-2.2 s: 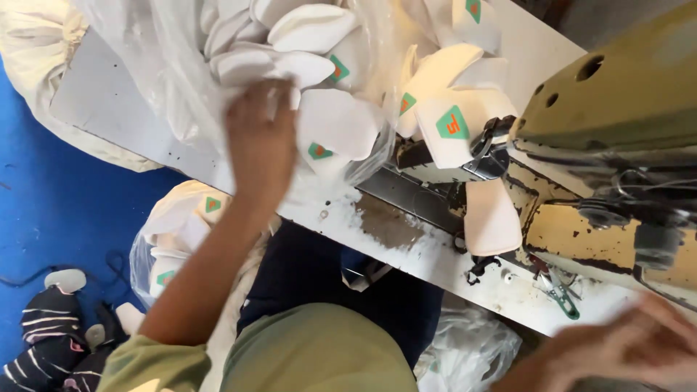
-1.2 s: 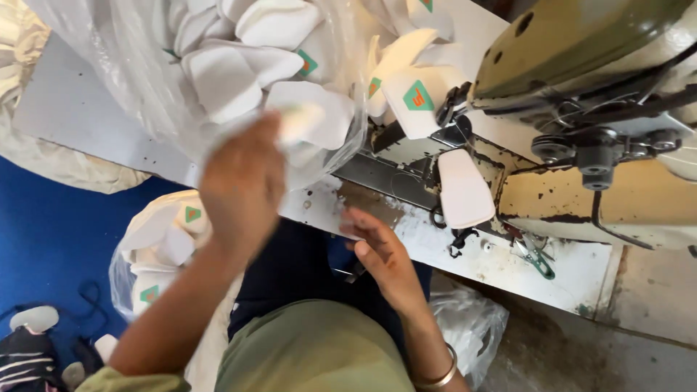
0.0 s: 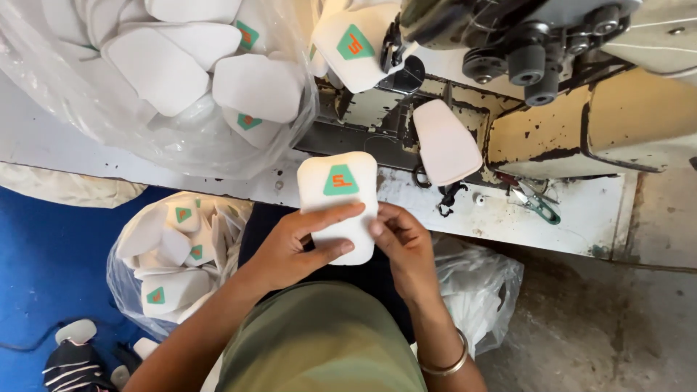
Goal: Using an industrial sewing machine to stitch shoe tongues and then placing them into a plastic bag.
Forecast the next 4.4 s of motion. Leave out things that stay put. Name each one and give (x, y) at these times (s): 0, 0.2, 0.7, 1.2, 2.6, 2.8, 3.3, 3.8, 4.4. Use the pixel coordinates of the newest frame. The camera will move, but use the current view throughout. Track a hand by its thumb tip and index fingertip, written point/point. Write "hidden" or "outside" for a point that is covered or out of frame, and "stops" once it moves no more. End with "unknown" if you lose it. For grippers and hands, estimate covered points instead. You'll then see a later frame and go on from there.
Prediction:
white shoe tongue with green logo: (338, 208) (345, 195) (348, 92) (348, 80) (324, 49) (328, 42) (336, 97) (332, 55) (344, 55)
left hand: (348, 246)/(358, 211) (359, 236)/(369, 201) (386, 141)/(368, 74) (378, 125)/(368, 58) (363, 90)/(354, 33) (325, 55)/(308, 20) (357, 135)/(352, 108) (352, 67)/(353, 35) (220, 110)/(217, 103)
right hand: (372, 227)/(369, 211) (383, 211)/(378, 198) (394, 95)/(415, 98) unknown

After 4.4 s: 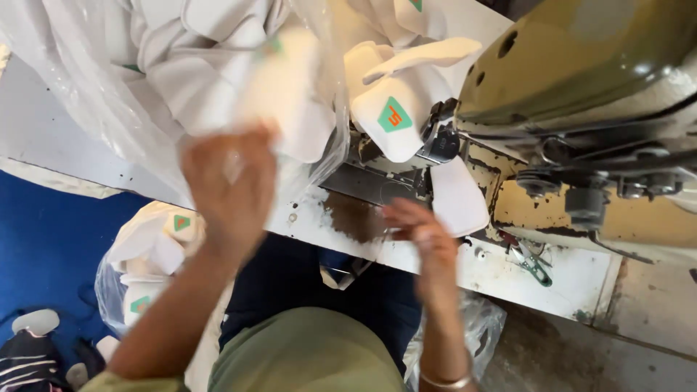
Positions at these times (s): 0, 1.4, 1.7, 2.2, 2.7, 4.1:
white shoe tongue with green logo: (278, 89) (359, 272) (369, 276) (378, 169) (385, 129) (363, 110)
left hand: (267, 146)/(269, 142) (360, 292)/(374, 262) (379, 316)/(395, 282) (413, 224)/(412, 171) (395, 183)/(409, 119) (360, 127)/(335, 84)
right hand: (433, 225)/(406, 206) (382, 287)/(378, 272) (405, 289)/(398, 273) (421, 184)/(435, 179) unknown

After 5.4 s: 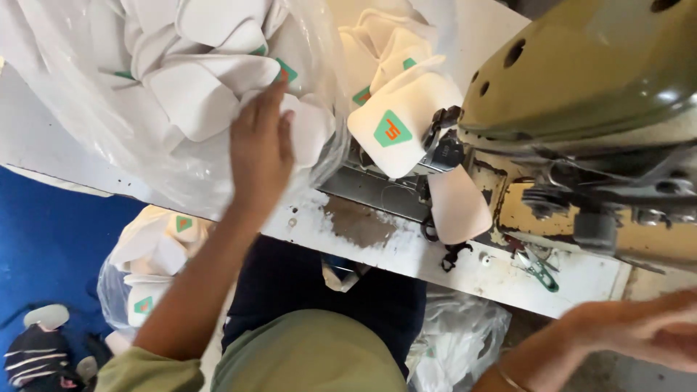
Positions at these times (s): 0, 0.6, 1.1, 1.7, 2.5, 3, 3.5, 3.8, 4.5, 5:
white shoe tongue with green logo: (303, 128) (343, 217) (340, 252) (355, 259) (393, 153) (387, 148) (396, 126) (400, 110) (383, 133) (386, 135)
left hand: (298, 122)/(292, 83) (342, 270)/(350, 248) (335, 261)/(352, 235) (365, 301)/(381, 266) (405, 207)/(415, 143) (390, 202)/(407, 141) (391, 166)/(417, 110) (405, 149)/(427, 93) (366, 165)/(345, 118) (362, 138)/(357, 100)
right hand: (674, 292)/(681, 302) (379, 246)/(359, 230) (380, 273)/(363, 256) (391, 275)/(386, 257) (528, 224)/(562, 235) (636, 263)/(660, 278) (418, 170)/(435, 189) (425, 164)/(441, 189) (441, 159)/(449, 186) (456, 124)/(457, 108)

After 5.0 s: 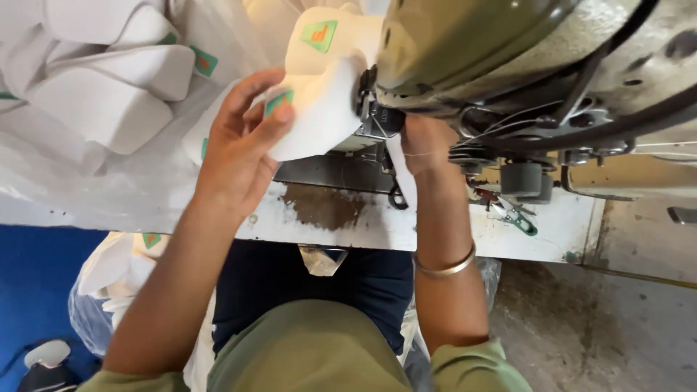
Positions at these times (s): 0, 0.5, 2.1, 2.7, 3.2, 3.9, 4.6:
white shoe tongue with green logo: (313, 111) (317, 144) (320, 111) (320, 111) (320, 111) hidden hidden
white shoe tongue with green logo: (101, 110) (101, 110) (119, 130) (326, 250) (332, 231) (326, 133) (323, 97)
left hand: (289, 119)/(278, 76) (319, 189)/(309, 168) (119, 157)/(100, 137) (283, 289)/(298, 268) (350, 282)/(357, 234) (349, 190)/(349, 120) (326, 146)/(348, 74)
right hand: (403, 85)/(403, 68) (386, 149)/(366, 164) unknown

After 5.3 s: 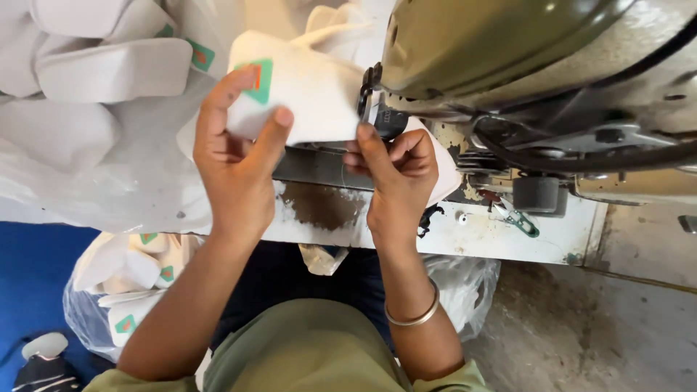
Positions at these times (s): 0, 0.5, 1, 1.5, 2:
white shoe tongue with green logo: (296, 89) (323, 128) (307, 98) (318, 107) (318, 107)
white shoe tongue with green logo: (114, 70) (114, 70) (114, 70) (143, 105) (329, 251)
left hand: (280, 117)/(264, 86) (346, 185)/(339, 153) (331, 115)/(329, 76) (132, 119)/(133, 102) (300, 287)/(304, 264)
right hand: (369, 132)/(395, 156) (373, 146)/(402, 161) unknown

